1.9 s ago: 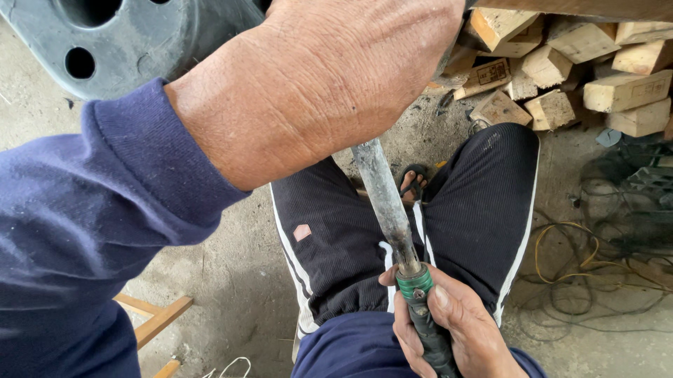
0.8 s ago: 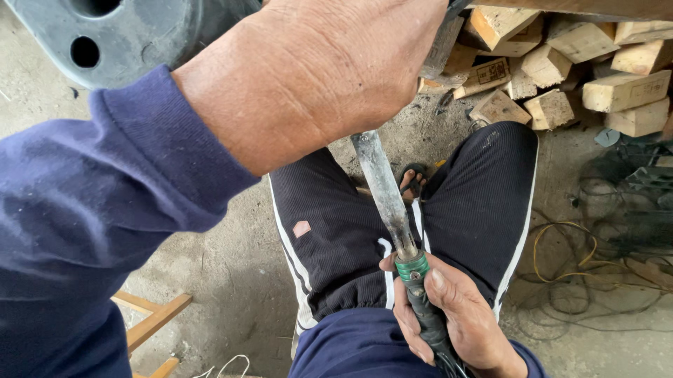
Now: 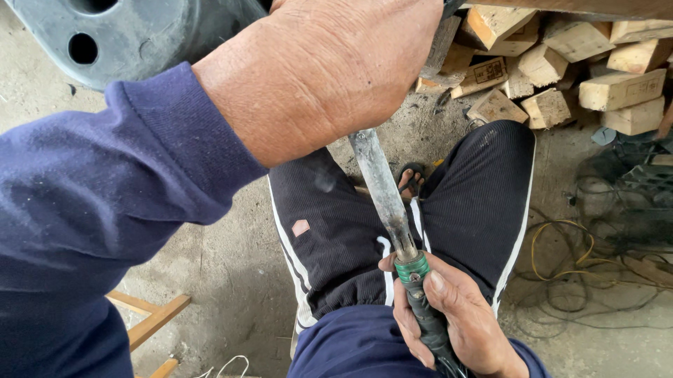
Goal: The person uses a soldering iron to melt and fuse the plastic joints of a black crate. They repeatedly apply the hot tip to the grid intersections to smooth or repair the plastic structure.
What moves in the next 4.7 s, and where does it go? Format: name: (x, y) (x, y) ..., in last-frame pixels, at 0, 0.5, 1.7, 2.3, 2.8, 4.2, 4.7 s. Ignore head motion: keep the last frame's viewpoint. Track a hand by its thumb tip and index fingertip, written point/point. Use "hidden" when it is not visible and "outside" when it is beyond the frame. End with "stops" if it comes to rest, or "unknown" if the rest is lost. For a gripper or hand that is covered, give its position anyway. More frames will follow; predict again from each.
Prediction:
soldering iron with green handle: (402, 239) (402, 238) (398, 235) (391, 236) (401, 228) (423, 210) (419, 213)
left hand: (403, 58)/(397, 43) (400, 55)/(396, 40) (405, 55)/(408, 35) (398, 58)/(405, 33) (363, 65)/(361, 51) (363, 58)/(354, 44) (355, 66)/(357, 52)
right hand: (437, 269)/(384, 264) (439, 270)/(382, 264) (433, 270)/(380, 262) (426, 265)/(374, 258) (435, 257)/(385, 249) (425, 254)/(428, 214) (422, 255)/(423, 216)

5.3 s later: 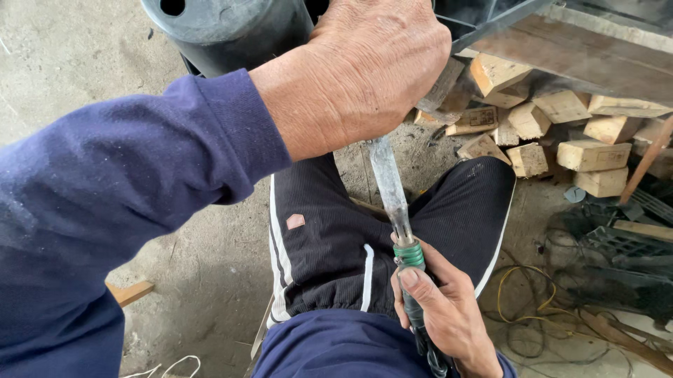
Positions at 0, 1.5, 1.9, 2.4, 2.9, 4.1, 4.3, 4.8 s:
soldering iron with green handle: (402, 228) (416, 221) (429, 216) (454, 215) (443, 196) (398, 198) (398, 197) (393, 195)
left hand: (395, 82)/(394, 65) (360, 83)/(327, 51) (353, 128)/(306, 109) (357, 107)/(318, 85) (340, 110)/(316, 84) (394, 55)/(384, 24) (390, 68)/(383, 28) (394, 76)/(384, 21)
right hand: (408, 270)/(396, 239) (418, 251)/(405, 232) (429, 245)/(415, 228) (429, 253)/(434, 227) (427, 239)/(420, 212) (400, 231)/(407, 209) (400, 229)/(408, 208) (400, 227)/(399, 207)

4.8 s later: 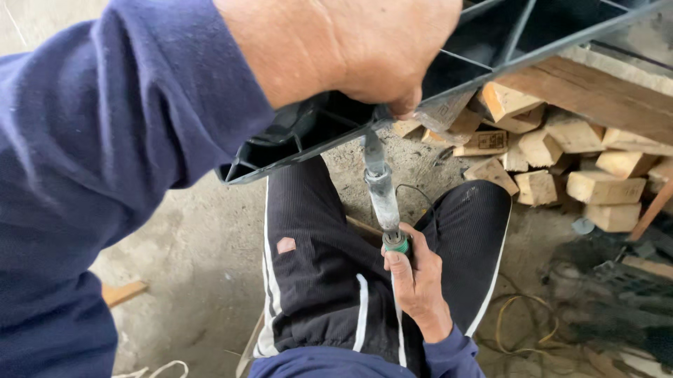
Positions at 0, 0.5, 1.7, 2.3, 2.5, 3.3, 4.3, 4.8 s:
soldering iron with green handle: (388, 217) (386, 214) (386, 222) (384, 203) (387, 195) (383, 191) (388, 202) (382, 195)
left hand: (397, 104)/(390, 49) (397, 116)/(386, 49) (395, 123)/(396, 61) (400, 72)/(428, 27) (391, 26)/outside (332, 138)/(314, 136) stops
right hand: (392, 251)/(394, 229) (386, 247)/(391, 233) (381, 250)/(395, 238) (378, 230)/(389, 218) (376, 216)/(389, 203) (373, 219)/(382, 207) (380, 230)/(386, 218) (373, 218)/(385, 209)

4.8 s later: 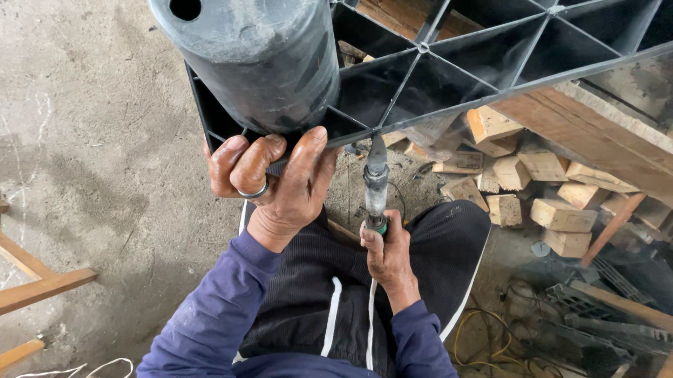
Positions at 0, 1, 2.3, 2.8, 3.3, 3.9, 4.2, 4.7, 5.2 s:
left hand: (335, 147)/(323, 140) (331, 221)/(281, 200) (379, 256)/(360, 208) (333, 158)/(307, 133) (335, 140)/(307, 133) (325, 134)/(305, 132) stops
right hand: (364, 229)/(375, 221) (357, 229)/(368, 221) (353, 231)/(363, 222) (356, 223)/(366, 216) (356, 224)/(364, 216) (365, 239)/(366, 231) (362, 238)/(366, 234) (361, 233)/(366, 232) (357, 225)/(367, 221)

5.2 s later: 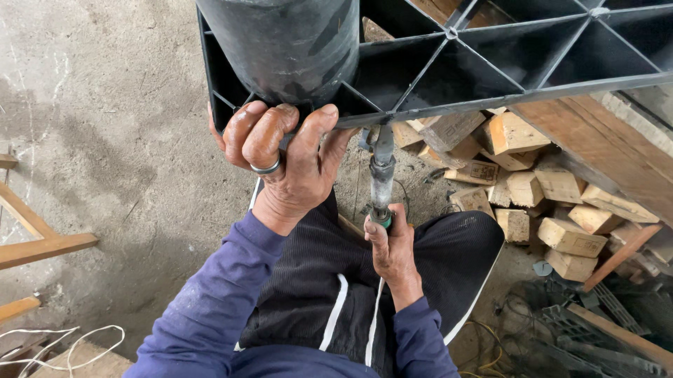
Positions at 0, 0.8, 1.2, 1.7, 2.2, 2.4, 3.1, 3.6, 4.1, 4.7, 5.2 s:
soldering iron with green handle: (381, 197) (381, 196) (382, 198) (403, 242) (375, 227) (370, 221) (367, 210) (381, 219) (393, 203) (391, 201) (387, 201)
left hand: (355, 124)/(331, 121) (360, 127)/(333, 119) (358, 125)/(335, 118) (362, 269)/(345, 219) (382, 273)/(392, 238) (378, 268)/(380, 229) (371, 248)/(365, 215) (384, 255)/(379, 224) (398, 241)/(402, 212) (395, 236)/(402, 216) (390, 236)/(399, 214)
right hand: (367, 222)/(376, 219) (367, 217)/(378, 211) (368, 221)/(377, 216) (371, 280)/(400, 255) (395, 260)/(359, 256) (393, 246)/(357, 250) (387, 232)/(348, 228) (397, 244)/(359, 231) (412, 230)/(385, 211) (410, 227)/(389, 208) (405, 226)/(387, 208)

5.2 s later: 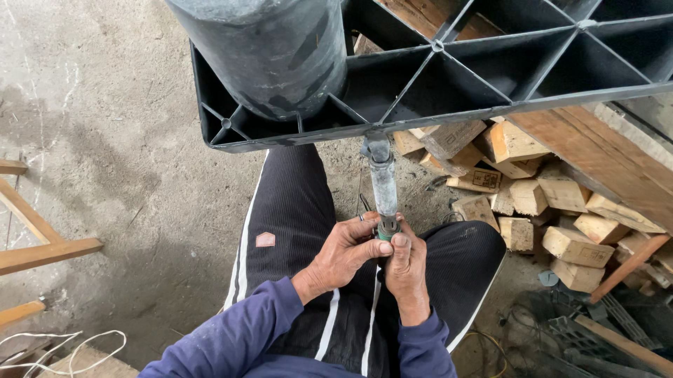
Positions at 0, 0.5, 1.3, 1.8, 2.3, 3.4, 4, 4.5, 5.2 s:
soldering iron with green handle: (387, 211) (387, 212) (382, 214) (391, 222) (417, 258) (393, 211) (390, 207) (395, 208) (410, 243)
left hand: (389, 247)/(398, 225) (390, 248)/(398, 229) (391, 251)/(396, 234) (393, 263)/(404, 240) (415, 319)/(440, 256) (393, 247)/(404, 240) (393, 240)/(405, 230) (394, 239)/(409, 226) (418, 292)/(426, 283)
right hand: (404, 237)/(387, 217) (402, 236)/(386, 218) (399, 237)/(384, 218) (406, 253)/(396, 226) (438, 317)/(429, 283) (400, 243)/(402, 216) (400, 237)/(398, 207) (400, 239)/(405, 207) (423, 288)/(427, 250)

